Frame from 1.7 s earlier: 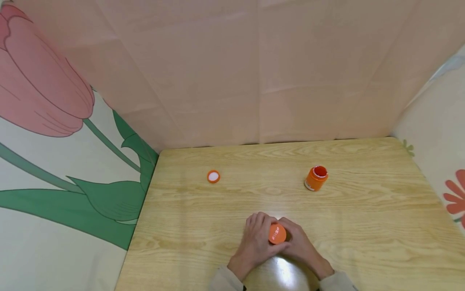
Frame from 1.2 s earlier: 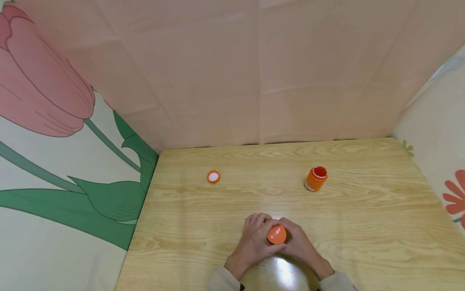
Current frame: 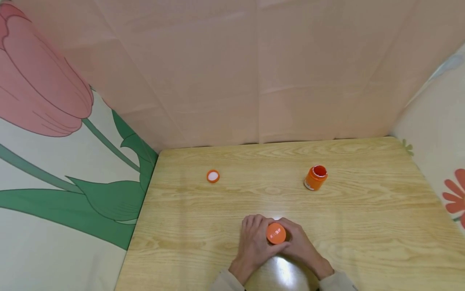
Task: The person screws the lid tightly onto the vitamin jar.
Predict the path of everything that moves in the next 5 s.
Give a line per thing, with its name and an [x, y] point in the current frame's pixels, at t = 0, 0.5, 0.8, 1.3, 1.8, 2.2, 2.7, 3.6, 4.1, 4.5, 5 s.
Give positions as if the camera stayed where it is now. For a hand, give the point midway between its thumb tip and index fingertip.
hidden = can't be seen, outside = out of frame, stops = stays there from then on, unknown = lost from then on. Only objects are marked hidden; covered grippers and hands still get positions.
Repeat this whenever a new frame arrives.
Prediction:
orange lid of white-labelled jar: [276, 233] [276, 233] [276, 234] [276, 233] [275, 234] [269, 232] [248, 224] [217, 219] stops
white-labelled vitamin jar: hidden hidden hidden hidden hidden [268, 240] [250, 233] [221, 227] stops
left hand: [291, 235] [290, 236] [290, 237] [290, 237] [290, 237] [284, 234] [264, 224] [233, 217] [235, 212] [239, 206] [235, 197]
right hand: [277, 237] [276, 239] [277, 239] [277, 239] [277, 239] [273, 235] [277, 231] [281, 233] [286, 230] [291, 222] [299, 210]

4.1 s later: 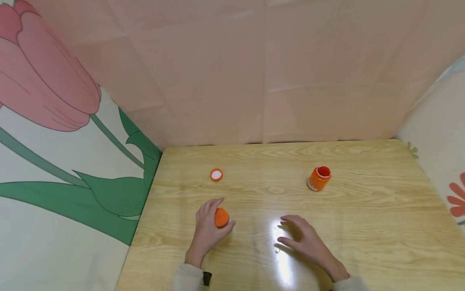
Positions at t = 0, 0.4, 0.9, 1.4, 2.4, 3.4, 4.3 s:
left hand: [238, 210] [242, 205] [238, 195] [229, 186] [228, 176] stops
right hand: [288, 229] [293, 221] [302, 210] [310, 199] [324, 191] [330, 181] [327, 175]

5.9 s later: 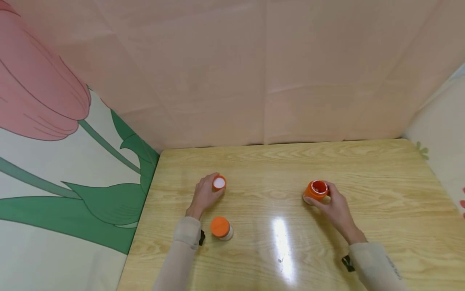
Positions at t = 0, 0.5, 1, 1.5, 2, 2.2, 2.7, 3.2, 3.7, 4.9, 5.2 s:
orange lid with white liner: [219, 183] [222, 184] [228, 186] [233, 191] [237, 196] [240, 199] [249, 205] [258, 210] [263, 214] [269, 218] [271, 218]
orange vitamin jar: [316, 192] [310, 196] [307, 200] [302, 205] [298, 210] [295, 213] [291, 217] [289, 219] [288, 221] stops
left hand: [230, 182] [233, 184] [239, 186] [244, 190] [249, 196] [252, 198] [261, 205] [270, 211] [274, 214] [282, 217] [282, 219]
right hand: [322, 192] [316, 197] [312, 201] [308, 206] [304, 211] [302, 214] [297, 219] [294, 220] [292, 222] [289, 226] [289, 226]

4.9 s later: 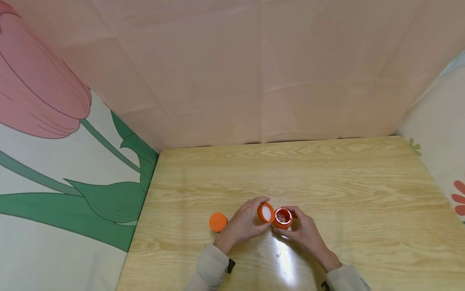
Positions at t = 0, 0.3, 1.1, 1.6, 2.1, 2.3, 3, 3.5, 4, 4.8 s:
orange lid with white liner: [266, 213] [268, 213] [274, 213] [279, 216] [281, 217] stops
left hand: [278, 212] [279, 214] [287, 215] [293, 217] [295, 218] [296, 218] [298, 217] [299, 218] [299, 218] [297, 214]

